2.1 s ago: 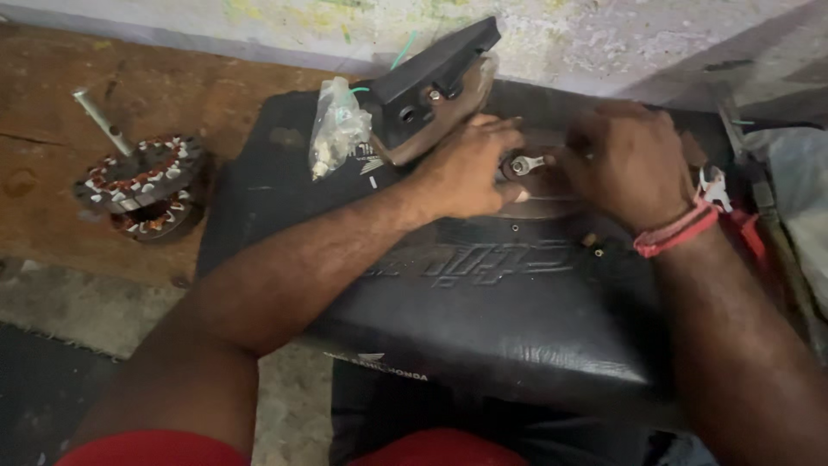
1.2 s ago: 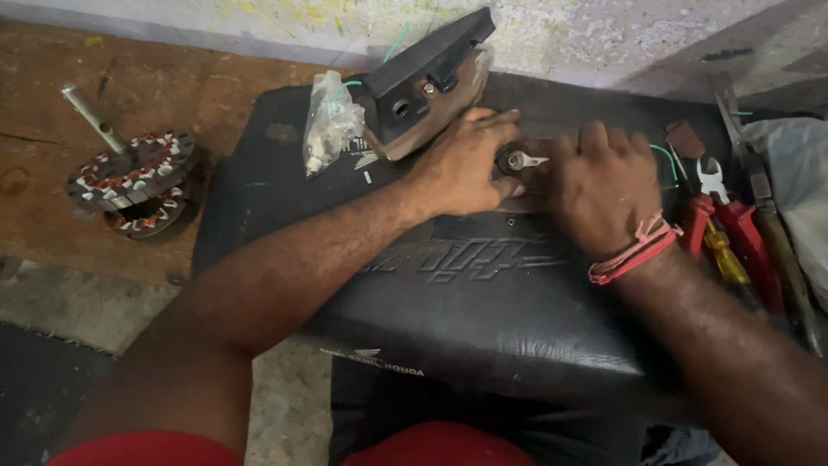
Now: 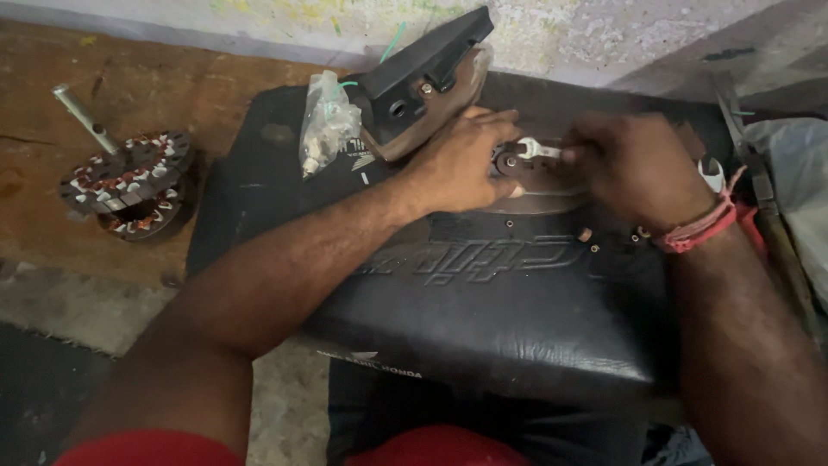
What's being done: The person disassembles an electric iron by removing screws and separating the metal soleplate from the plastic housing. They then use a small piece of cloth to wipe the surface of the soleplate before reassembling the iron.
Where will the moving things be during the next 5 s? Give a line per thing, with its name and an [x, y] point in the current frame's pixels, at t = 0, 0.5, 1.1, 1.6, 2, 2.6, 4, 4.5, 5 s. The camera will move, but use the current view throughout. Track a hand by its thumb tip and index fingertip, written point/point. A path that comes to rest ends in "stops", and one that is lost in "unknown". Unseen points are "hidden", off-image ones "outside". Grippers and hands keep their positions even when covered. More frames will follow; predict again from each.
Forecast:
small silver open-end wrench: [551, 151] [541, 155] [529, 153] [519, 158] [519, 157] [519, 157] [610, 125] [594, 162] [585, 167]
right hand: [569, 150]/[567, 145] [557, 150]/[565, 140] [553, 164]/[550, 128] [547, 163]/[541, 127] [537, 168]/[550, 133] [539, 162]/[556, 143] [626, 122]/[630, 111] [615, 159]/[612, 149] [598, 167]/[614, 164]

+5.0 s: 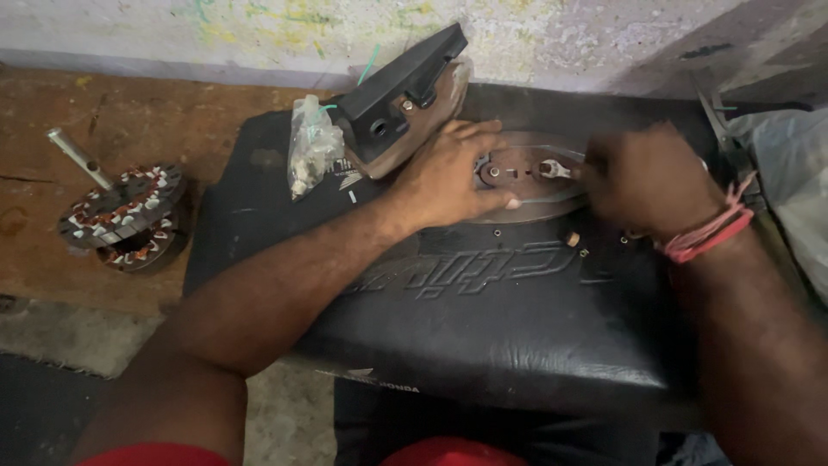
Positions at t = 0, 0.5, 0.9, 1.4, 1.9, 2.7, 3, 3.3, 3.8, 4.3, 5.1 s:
small silver open-end wrench: [567, 172] [560, 166] [560, 169] [564, 168] [572, 166] [527, 158] [526, 159] [525, 164] [521, 162] [515, 166] [516, 168]
left hand: [511, 207]/[503, 138] [512, 198]/[498, 128] [512, 196]/[495, 124] [514, 194]/[502, 119] [512, 200]/[504, 135] [510, 202]/[506, 140] [511, 202]/[509, 144] [512, 202]/[503, 137] [508, 196]/[494, 130] [507, 198]/[495, 135] [504, 195]/[495, 137]
right hand: [579, 171]/[596, 167] [577, 179]/[592, 167] [575, 178]/[583, 164] [571, 175]/[583, 163] [582, 161]/[604, 151] [544, 150]/[550, 140] [541, 139]/[547, 130] [539, 150]/[552, 139] [528, 170]/[541, 141] [536, 167]/[542, 153] [528, 179]/[538, 160]

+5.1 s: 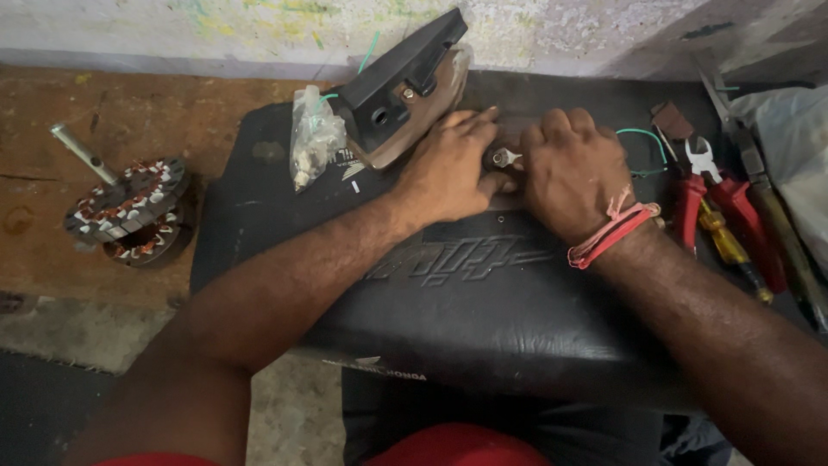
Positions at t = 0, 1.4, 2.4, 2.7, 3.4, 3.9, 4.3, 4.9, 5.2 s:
small silver open-end wrench: [512, 158] [551, 139] [618, 250] stops
small brown-green piece of emery cloth: [670, 120] hidden [601, 125] [540, 155] [542, 162] [544, 165] [539, 155] [596, 140] [575, 152]
left hand: [502, 186]/[492, 128] [508, 191]/[494, 125] [515, 142]/[516, 82] [523, 162]/[537, 122] [524, 178]/[527, 153] [528, 178]/[529, 159] [517, 152]/[526, 130] [511, 185]/[519, 112] [512, 182]/[515, 120]
right hand: [526, 169]/[536, 150] [578, 146]/[599, 142] [625, 116]/[627, 113] [561, 170]/[559, 159] [542, 181]/[545, 158] [543, 176]/[538, 134] [540, 172]/[540, 140] [578, 151]/[594, 139] [567, 140]/[592, 135]

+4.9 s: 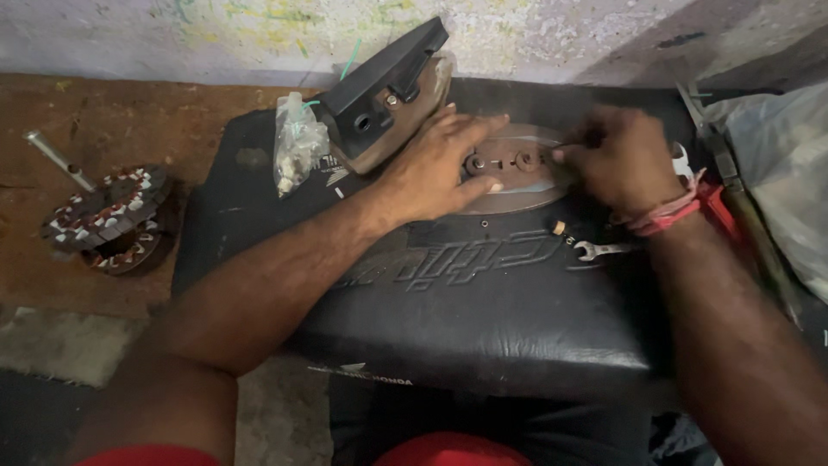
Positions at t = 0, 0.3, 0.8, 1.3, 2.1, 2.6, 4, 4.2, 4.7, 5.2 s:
small brown-green piece of emery cloth: [577, 145] [556, 156] [559, 160] [553, 169] [553, 166] [550, 173] [546, 171] [541, 145] [558, 135] [472, 47]
left hand: [495, 189]/[501, 117] [496, 186]/[498, 126] [497, 191]/[508, 110] [496, 193]/[504, 112] [495, 191]/[499, 104] [496, 191]/[500, 103] [493, 189]/[495, 106] [495, 187]/[498, 102] [520, 193]/[525, 118] [467, 60]/[459, 54]
right hand: [559, 155]/[575, 144] [548, 145]/[572, 140] [542, 149]/[566, 150] [542, 150]/[558, 148] [545, 151]/[563, 147] [543, 153]/[568, 148] [545, 152]/[565, 149] [549, 130]/[574, 128] [587, 133]/[594, 106] [680, 62]/[672, 65]

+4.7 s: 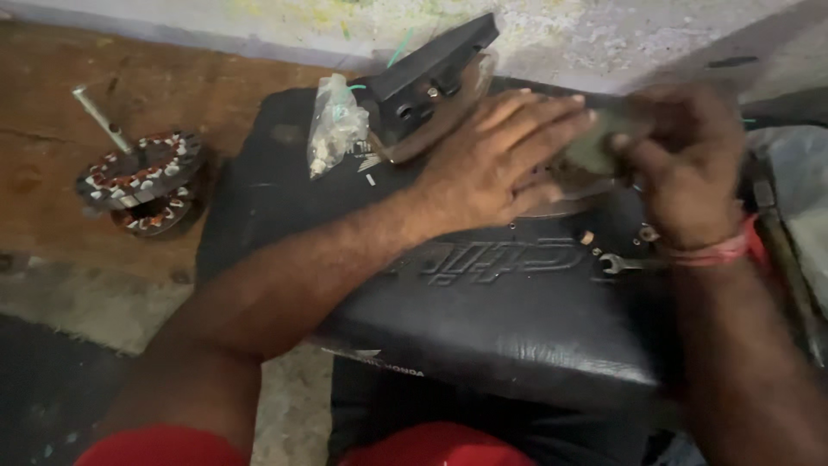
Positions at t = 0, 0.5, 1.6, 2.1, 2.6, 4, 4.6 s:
small brown-green piece of emery cloth: [603, 140] [534, 40] [543, 153] [589, 145] [605, 124] [528, 149] [525, 147]
left hand: [560, 195]/[578, 118] [528, 54]/[520, 47] [515, 146]/[548, 139] [560, 155]/[579, 151] [512, 192]/[524, 127] [508, 193]/[507, 148] [510, 193]/[506, 145]
right hand: [633, 140]/[645, 114] [745, 76]/[734, 78] [655, 117]/[658, 117] [588, 163]/[589, 131] [607, 129]/[610, 111] [536, 147]/[564, 124] [539, 146]/[563, 120]

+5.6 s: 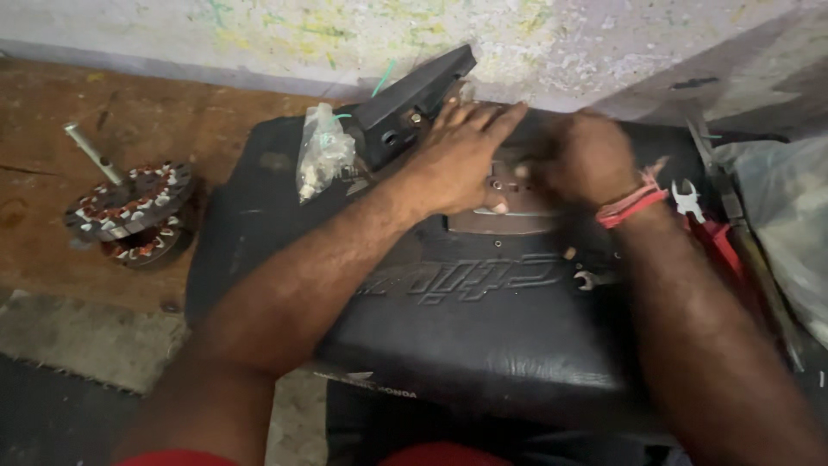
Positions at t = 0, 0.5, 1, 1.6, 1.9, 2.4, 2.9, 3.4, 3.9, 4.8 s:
small brown-green piece of emery cloth: [523, 172] [511, 173] [536, 165] [534, 166] [536, 166] [517, 174] [592, 116] [623, 115] [548, 153] [523, 184]
left hand: [505, 212]/[526, 100] [502, 210]/[523, 101] [502, 211]/[518, 100] [504, 210]/[517, 102] [506, 211]/[517, 100] [500, 214]/[512, 103] [514, 193]/[515, 94] [499, 106]/[509, 57] [531, 155]/[528, 143] [489, 203]/[522, 159]
right hand: [520, 172]/[543, 144] [518, 169]/[540, 147] [522, 173]/[545, 155] [521, 173]/[540, 152] [525, 172]/[551, 153] [525, 169]/[550, 143] [583, 111]/[608, 123] [628, 115]/[636, 74] [559, 194]/[549, 146] [551, 224]/[525, 193]

